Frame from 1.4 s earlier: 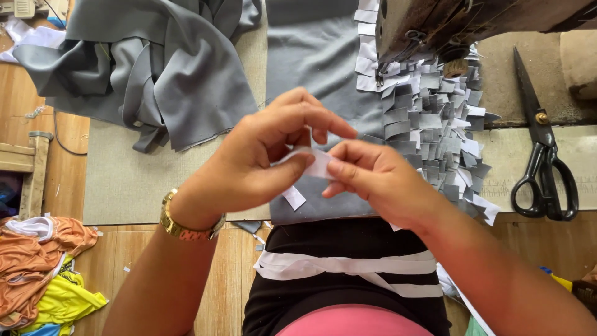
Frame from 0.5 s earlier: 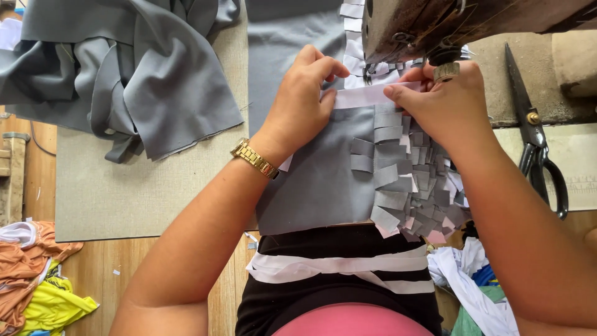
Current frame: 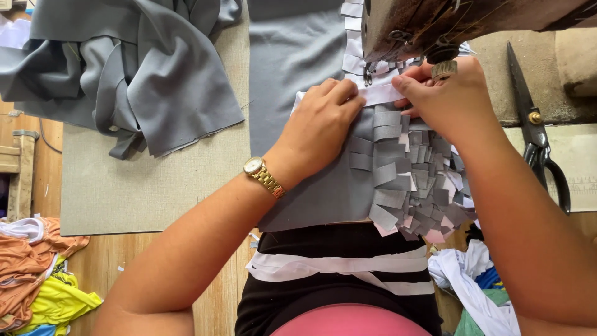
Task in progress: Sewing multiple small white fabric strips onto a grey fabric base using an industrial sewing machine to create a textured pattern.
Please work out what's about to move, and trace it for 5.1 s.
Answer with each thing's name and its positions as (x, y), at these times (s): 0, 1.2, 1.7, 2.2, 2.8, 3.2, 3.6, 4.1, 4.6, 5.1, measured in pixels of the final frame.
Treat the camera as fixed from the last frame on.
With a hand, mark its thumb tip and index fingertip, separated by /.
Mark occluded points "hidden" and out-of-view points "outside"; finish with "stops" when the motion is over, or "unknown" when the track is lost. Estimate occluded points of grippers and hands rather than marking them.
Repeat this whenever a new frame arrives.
white fabric strip: (362, 95) (304, 96) (300, 96) (301, 95) (298, 95) (295, 95) (292, 91) stops
grey fabric base with sewn tabs: (351, 126) (351, 126) (351, 126) (351, 126) (350, 118) (352, 118) (351, 114) stops
left hand: (355, 110)/(358, 107) (361, 125)/(372, 96) (350, 128)/(365, 98) (355, 126)/(369, 98) (354, 129)/(366, 96) (349, 129)/(362, 99) (348, 127)/(361, 97) stops
right hand: (394, 79)/(401, 90) (449, 134)/(462, 119) unknown

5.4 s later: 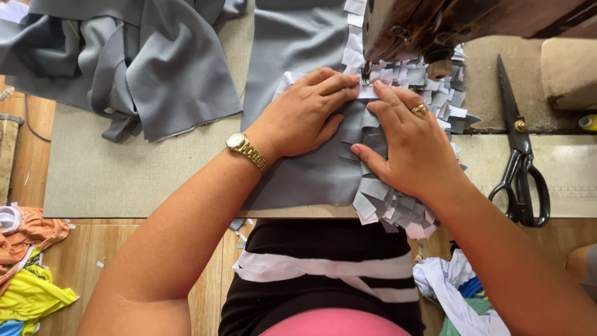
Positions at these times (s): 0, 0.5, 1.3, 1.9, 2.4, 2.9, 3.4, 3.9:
white fabric strip: (289, 80) (289, 74) (330, 77) (316, 72) (309, 77) (303, 69) (299, 68) (293, 70)
grey fabric base with sewn tabs: (351, 105) (352, 99) (347, 89) stops
black tailor's scissors: (521, 141) (521, 141) (521, 141) (521, 141) (521, 142) (453, 209) (368, 158) (376, 162)
left hand: (342, 115)/(360, 89) (340, 109)/(359, 86) (319, 75)/(307, 65) (306, 62)/(310, 53) (296, 66)/(297, 60) (294, 58)/(297, 56) stops
right hand: (355, 147)/(372, 109) (354, 141)/(371, 105) (309, 182)/(314, 136) (523, 201)/(549, 181) (493, 198)/(522, 181) (503, 281)/(458, 252) (417, 174)/(381, 204) (404, 187)/(390, 207)

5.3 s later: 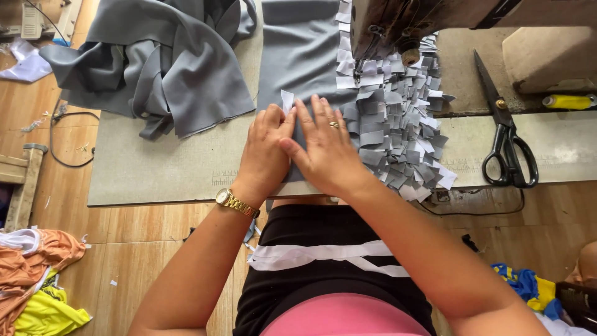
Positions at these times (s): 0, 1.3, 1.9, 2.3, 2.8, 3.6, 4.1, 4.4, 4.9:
white fabric strip: (287, 101) (313, 145) (343, 83) (357, 88) (347, 91) (307, 98) (306, 96) stops
left hand: (287, 131)/(296, 108) (296, 133)/(329, 120) (319, 80)/(337, 70) (347, 105)/(355, 91) (329, 102)/(331, 100) (349, 123)/(358, 103) (342, 129)/(355, 98) stops
right hand: (280, 143)/(300, 99) (333, 150)/(320, 150) (373, 79)/(376, 86) (369, 90)/(371, 88) (371, 92)/(374, 88) (369, 105)/(368, 87) (362, 123)/(365, 98) (363, 124)/(367, 90) (366, 124)/(369, 91)

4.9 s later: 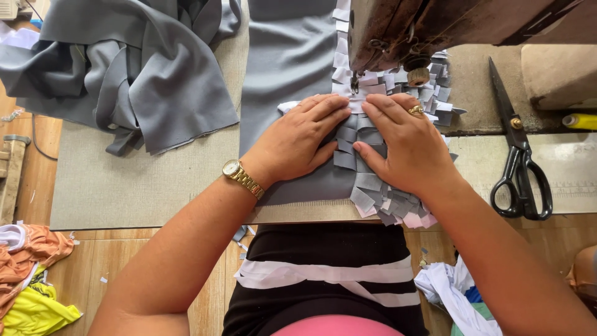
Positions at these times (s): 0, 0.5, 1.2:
left hand: (336, 145)/(348, 112) (341, 142)/(347, 110) (342, 131)/(350, 102)
right hand: (361, 143)/(366, 105) (359, 141)/(363, 101) (356, 130)/(365, 91)

